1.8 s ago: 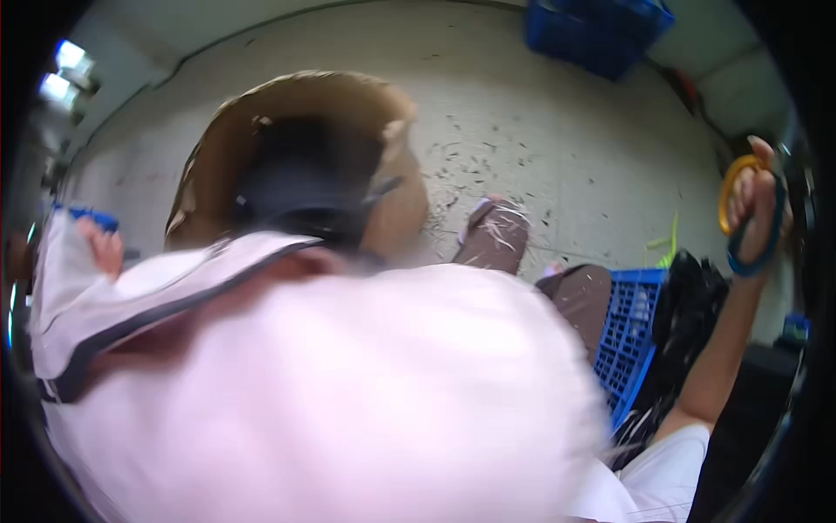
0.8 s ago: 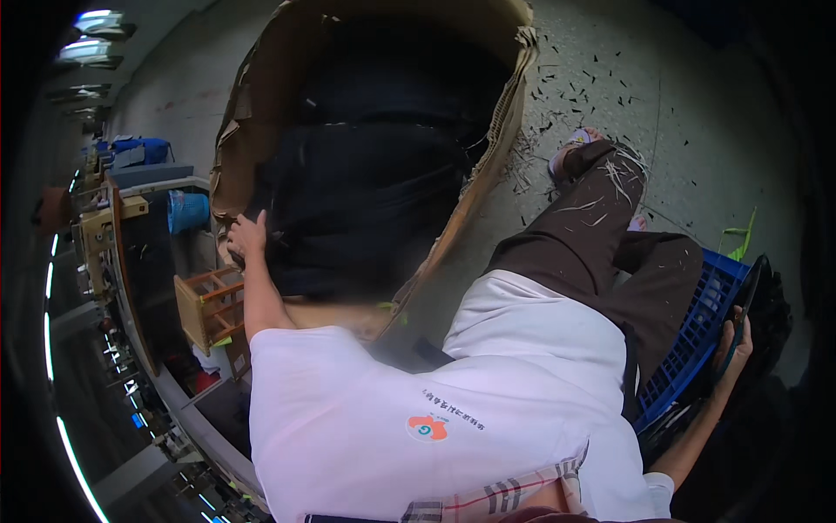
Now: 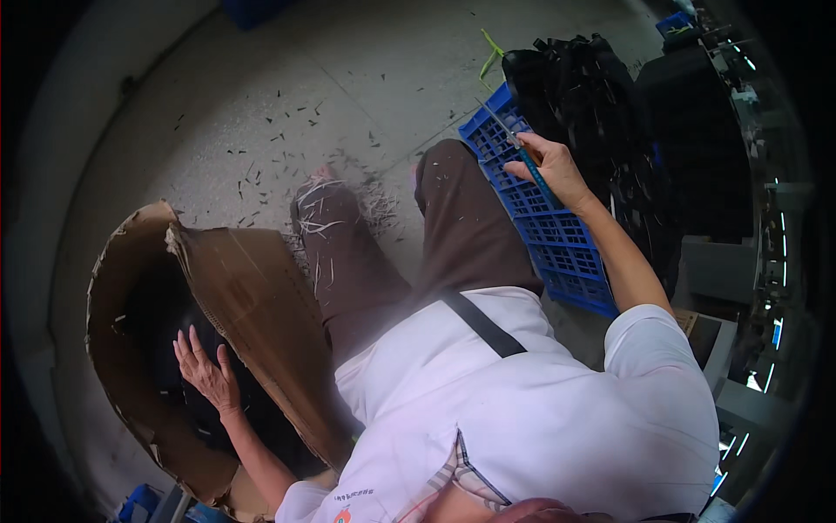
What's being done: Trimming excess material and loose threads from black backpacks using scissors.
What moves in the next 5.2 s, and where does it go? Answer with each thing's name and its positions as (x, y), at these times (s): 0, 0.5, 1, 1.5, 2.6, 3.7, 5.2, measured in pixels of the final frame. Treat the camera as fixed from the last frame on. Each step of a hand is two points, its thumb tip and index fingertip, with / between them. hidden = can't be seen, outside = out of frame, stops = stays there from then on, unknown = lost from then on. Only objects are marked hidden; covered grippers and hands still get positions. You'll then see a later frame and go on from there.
scissors with teal and yellow handles: (520, 148) (635, 168) (597, 77) (603, 99) (604, 177) (606, 166) (623, 186)
black backpack panel with pale lining: hidden (642, 99) (628, 81) (650, 61) (406, 139) (479, 229) (415, 221)
left hand: (216, 351)/(190, 337) (179, 378)/(180, 375) (217, 284)/(204, 278) (370, 65)/(367, 76) (310, 178)/(317, 127) (294, 215)/(264, 182) (222, 166)/(206, 129)
right hand: (512, 165)/(517, 140) (607, 155)/(619, 151) (602, 85)/(599, 68) (595, 100)/(597, 77) (599, 172)/(594, 166) (577, 216)/(565, 158) (608, 224)/(617, 171)

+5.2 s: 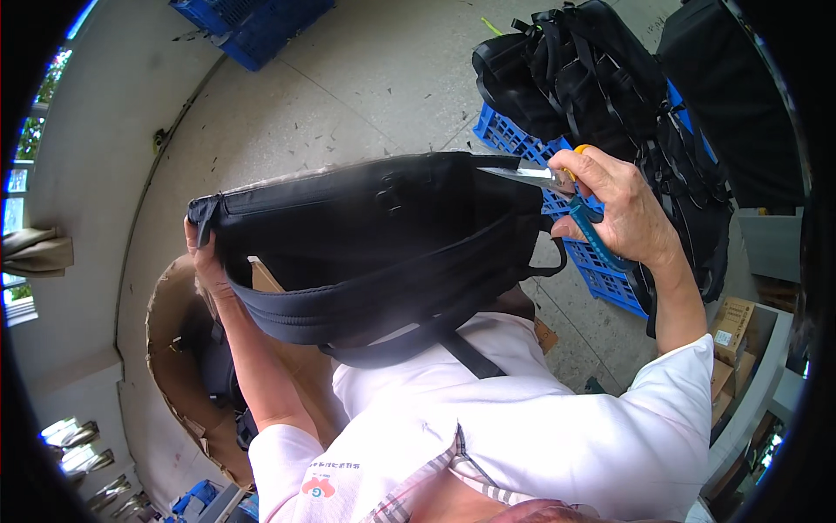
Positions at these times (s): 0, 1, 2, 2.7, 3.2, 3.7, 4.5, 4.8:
scissors with teal and yellow handles: (564, 184) (546, 179) (563, 204) (571, 203) (573, 171) (537, 188) (518, 200) (495, 192)
black backpack panel with pale lining: (379, 248) (379, 257) (374, 262) (377, 255) (373, 253) (369, 251) (360, 261) (360, 261)
left hand: (211, 233)/(195, 208) (207, 237)/(190, 213) (205, 256)/(177, 221) (202, 257)/(176, 228) unknown
right hand: (546, 237)/(555, 166) (542, 239)/(553, 164) (564, 285)/(556, 192) (566, 280)/(578, 194) (568, 269)/(561, 159) (543, 279)/(538, 174) (520, 282)/(530, 192) (500, 284)/(498, 175)

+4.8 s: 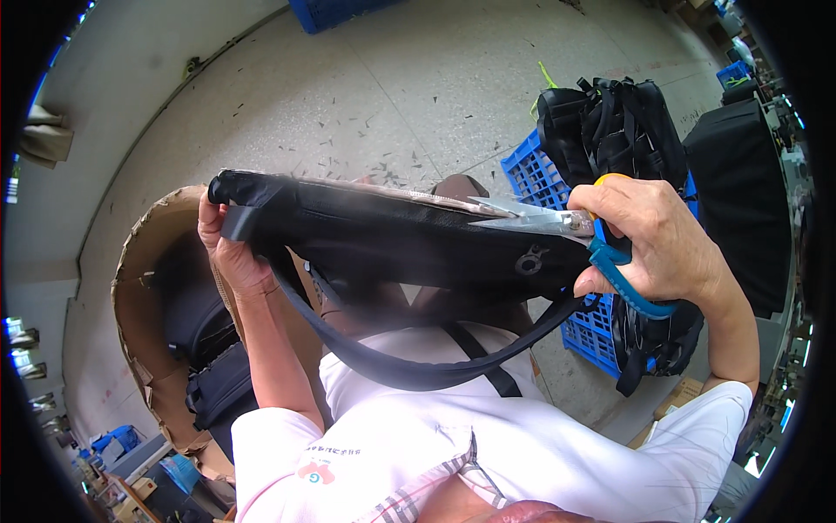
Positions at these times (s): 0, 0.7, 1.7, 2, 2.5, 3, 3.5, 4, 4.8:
scissors with teal and yellow handles: (584, 225) (577, 229) (550, 232) (544, 227) (523, 223) (508, 221) (480, 209) (476, 205) (482, 143)
black backpack panel with pale lining: (411, 248) (399, 249) (393, 259) (392, 261) (386, 263) (387, 260) (380, 262) (376, 257) (382, 252)
left hand: (245, 219)/(215, 187) (245, 220)/(218, 200) (245, 233)/(222, 211) (247, 237)/(224, 215) (251, 242)/(228, 222) (263, 253)/(232, 225) (267, 253)/(240, 229) (271, 254)/(248, 228) (277, 249)/(252, 225)
right hand: (571, 299)/(584, 212) (569, 296)/(581, 219) (543, 296)/(554, 222) (537, 289)/(551, 213) (518, 301)/(532, 206) (504, 283)/(520, 209) (481, 285)/(493, 194) (471, 269)/(483, 195) (479, 204)/(484, 156)

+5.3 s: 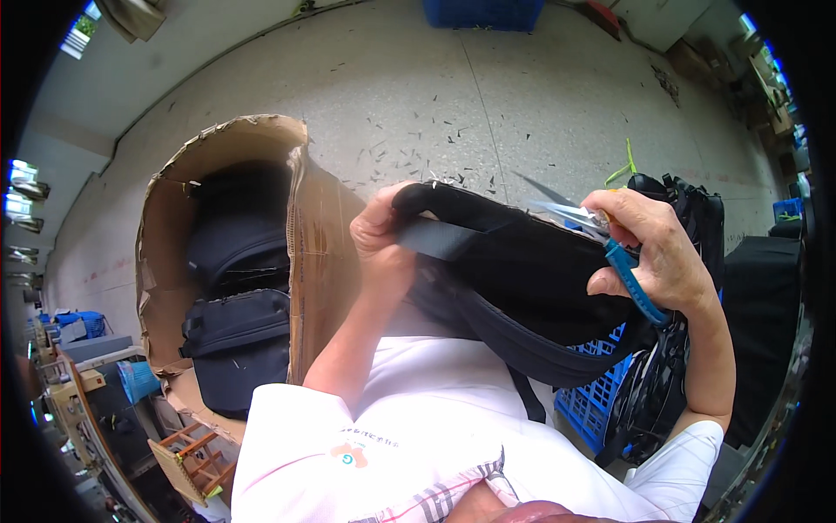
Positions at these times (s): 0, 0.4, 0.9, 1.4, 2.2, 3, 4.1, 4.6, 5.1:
scissors with teal and yellow handles: (598, 226) (537, 213) (612, 184) (661, 233) (627, 294) (608, 276) (675, 275) (774, 206) (743, 222)
black backpack panel with pale lining: (522, 272) (519, 277) (519, 271) (530, 270) (488, 283) (485, 277) (542, 253) (668, 232) (604, 143)
left hand: (435, 226)/(421, 187) (454, 252)/(436, 204) (414, 237)/(402, 197) (387, 211)/(379, 163) (369, 213)/(368, 189) (362, 200)/(364, 184) (403, 148)/(395, 96) (643, 160)/(624, 150) (399, 150)/(408, 119)
right hand: (586, 300)/(593, 211) (537, 293)/(537, 210) (595, 246)/(596, 188) (636, 283)/(644, 209) (616, 359)/(626, 286) (593, 324)/(616, 268) (647, 291)/(657, 254) (743, 208)/(758, 165) (722, 223)/(725, 187)

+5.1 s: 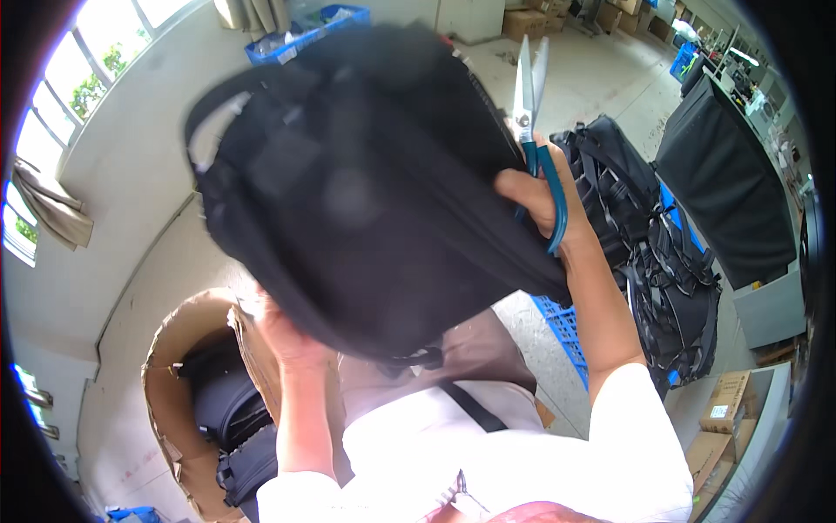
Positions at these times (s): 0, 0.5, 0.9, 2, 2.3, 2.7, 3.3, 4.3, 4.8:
scissors with teal and yellow handles: (529, 141) (459, 231) (536, 289) (548, 313) (542, 315) (524, 300) (528, 303) (516, 297) (504, 292)
black backpack panel with pale lining: (372, 196) (387, 290) (403, 292) (403, 308) (361, 339) (363, 339) (359, 345) (363, 343) (369, 344)
left hand: (273, 280)/(271, 257) (339, 211)/(327, 200) (301, 206)/(300, 207) (207, 256)/(218, 250) (207, 264)/(221, 258) (218, 269)/(226, 261) (216, 258)/(228, 259) (223, 273)/(230, 262) (230, 266)/(240, 265)
right hand: (494, 167)/(499, 132) (442, 271)/(445, 240) (520, 314)/(525, 279) (519, 316)/(541, 284) (520, 337)/(529, 302) (521, 341)/(518, 292) (529, 336)/(524, 296) (520, 330)/(516, 293) (507, 327)/(505, 283)

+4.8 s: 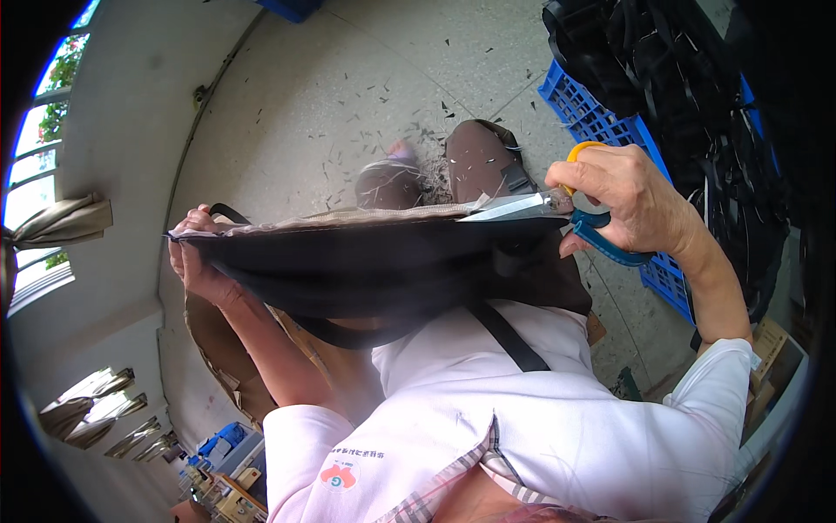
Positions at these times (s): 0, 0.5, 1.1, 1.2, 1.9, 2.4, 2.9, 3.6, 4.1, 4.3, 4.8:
scissors with teal and yellow handles: (556, 203) (530, 199) (499, 199) (484, 202) (451, 200) (422, 195) (423, 189) (415, 172) (394, 181) (392, 185) (467, 104)
black backpack panel with pale lining: (376, 268) (377, 264) (371, 266) (370, 268) (360, 270) (352, 271) (350, 265) (347, 259) (347, 260) (346, 262) (349, 251)
left hand: (185, 240)/(199, 228) (196, 233)/(199, 220) (202, 227)/(207, 219) (203, 227)/(207, 218) (208, 228)/(218, 218) (216, 223)/(222, 217) (224, 218)/(224, 218) (234, 218)/(235, 209) (238, 218)/(238, 210) (241, 218)/(240, 209) (222, 211)/(219, 208)
right hand: (557, 259)/(558, 187) (534, 254)/(538, 185) (507, 259)/(502, 173) (497, 264)/(487, 173) (462, 275)/(448, 179) (434, 268)/(422, 172) (426, 251)/(431, 175) (425, 228)/(413, 158) (401, 238)/(400, 165) (394, 240)/(393, 169) (462, 150)/(454, 116)

